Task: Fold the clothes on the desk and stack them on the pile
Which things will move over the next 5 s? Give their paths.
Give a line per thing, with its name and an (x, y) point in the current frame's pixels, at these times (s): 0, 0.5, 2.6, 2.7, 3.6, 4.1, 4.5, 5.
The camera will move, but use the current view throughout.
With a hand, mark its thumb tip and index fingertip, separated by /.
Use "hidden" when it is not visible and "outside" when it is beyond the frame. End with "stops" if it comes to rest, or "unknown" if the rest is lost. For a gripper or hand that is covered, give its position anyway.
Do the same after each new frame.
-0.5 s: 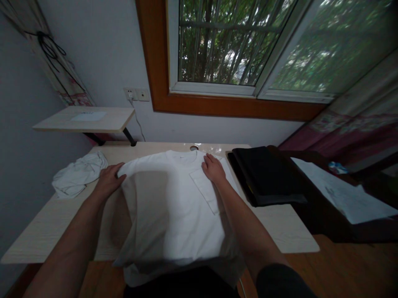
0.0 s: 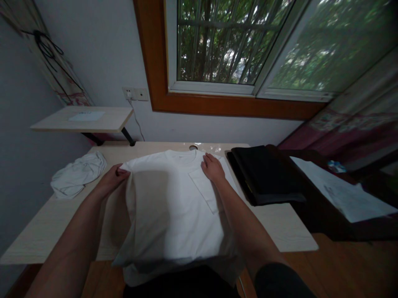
right hand: (204, 163)/(204, 156) (204, 161)/(205, 154) (205, 160)/(205, 153) (205, 160)/(205, 153) (205, 160)/(205, 153) (202, 161)/(200, 158) (157, 179)/(158, 167) (171, 170)/(174, 157)

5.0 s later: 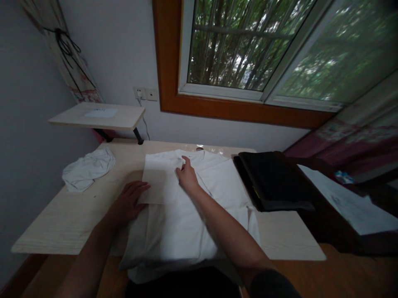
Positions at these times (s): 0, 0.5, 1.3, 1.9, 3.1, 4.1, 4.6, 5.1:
white T-shirt: (189, 207) (189, 207) (188, 208) (186, 207) (189, 205) (183, 197) stops
left hand: (146, 203)/(149, 187) (136, 203)/(147, 192) (148, 179)/(153, 174) (156, 167)/(155, 158) (154, 179)/(156, 171) (153, 163)/(156, 157) (156, 168)/(158, 160) (155, 180)/(156, 172)
right hand: (178, 170)/(182, 158) (180, 176)/(181, 163) (214, 180)/(211, 176) (225, 183)/(224, 174) (228, 187)/(225, 179) (221, 168)/(219, 160) (220, 169)/(219, 161) (221, 178)/(221, 171)

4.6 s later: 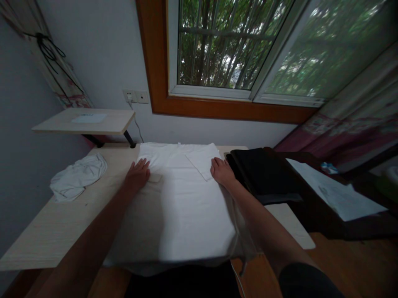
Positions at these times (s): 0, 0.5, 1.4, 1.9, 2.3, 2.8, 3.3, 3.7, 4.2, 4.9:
left hand: (149, 170)/(151, 163) (148, 183)/(149, 175) (147, 169)/(147, 161) (148, 165)/(147, 157) (142, 173)/(143, 164) (139, 189)/(141, 180) (139, 179)/(140, 171) (139, 172)/(139, 164) (139, 168)/(139, 161) (125, 189)/(124, 181)
right hand: (213, 167)/(212, 160) (214, 177)/(215, 169) (210, 165)/(213, 158) (209, 161)/(211, 155) (216, 167)/(215, 160) (221, 183)/(219, 176) (218, 178)/(216, 170) (215, 173)/(214, 165) (213, 170)/(213, 163) (237, 191)/(230, 183)

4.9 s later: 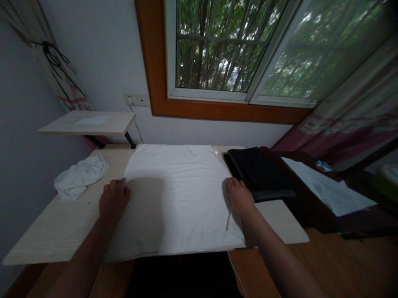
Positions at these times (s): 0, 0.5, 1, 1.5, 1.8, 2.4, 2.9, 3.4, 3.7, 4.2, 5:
left hand: (126, 187)/(125, 180) (122, 191)/(119, 187) (120, 189)/(116, 187) (133, 180)/(135, 173) (169, 174)/(171, 165) (148, 172)/(147, 164) (136, 178)/(134, 169) (126, 186)/(127, 177) (126, 184)/(128, 176) (169, 173)/(171, 164) (136, 197)/(137, 185)
right hand: (234, 188)/(227, 181) (240, 199)/(229, 189) (243, 205)/(230, 193) (209, 180)/(207, 170) (177, 171)/(180, 162) (206, 164)/(211, 158) (213, 167)/(217, 160) (222, 176)/(219, 171) (219, 175)/(215, 169) (171, 173)/(172, 164) (219, 190)/(219, 180)

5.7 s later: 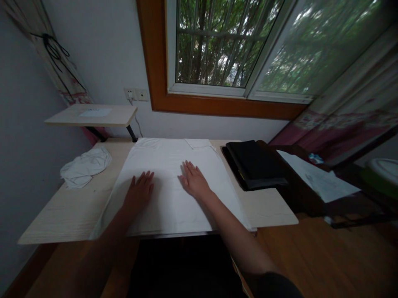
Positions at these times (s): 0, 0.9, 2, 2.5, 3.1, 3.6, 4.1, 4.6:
left hand: (151, 186)/(154, 175) (145, 190)/(146, 178) (192, 193)/(193, 181) (161, 179)/(160, 169) (134, 177)/(133, 168) (169, 171)/(171, 163) (149, 164)/(147, 156) (138, 165)/(136, 158)
right hand: (180, 180)/(184, 166) (175, 227)/(164, 219) (219, 182)/(218, 173) (219, 182)/(218, 174) (219, 182)/(218, 173) (179, 169)/(178, 160) (197, 159)/(201, 152) (210, 161)/(213, 155)

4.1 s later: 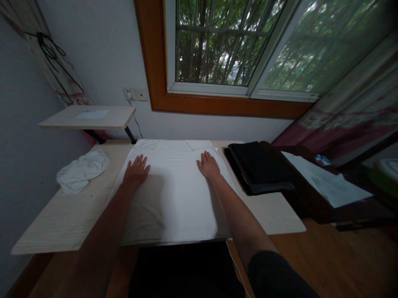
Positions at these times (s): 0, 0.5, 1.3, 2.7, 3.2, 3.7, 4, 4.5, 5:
left hand: (148, 167)/(147, 158) (137, 168)/(135, 160) (124, 174)/(125, 168) (123, 179)/(118, 186) (120, 187)/(114, 195) (126, 174)/(121, 170) (128, 166)/(125, 163) (126, 170)/(124, 170) (123, 178)/(121, 178)
right hand: (198, 161)/(202, 154) (212, 163)/(214, 157) (222, 170)/(219, 166) (229, 177)/(230, 172) (233, 185)/(233, 179) (226, 171)/(226, 165) (222, 163)/(222, 160) (225, 168)/(225, 165) (229, 176)/(229, 173)

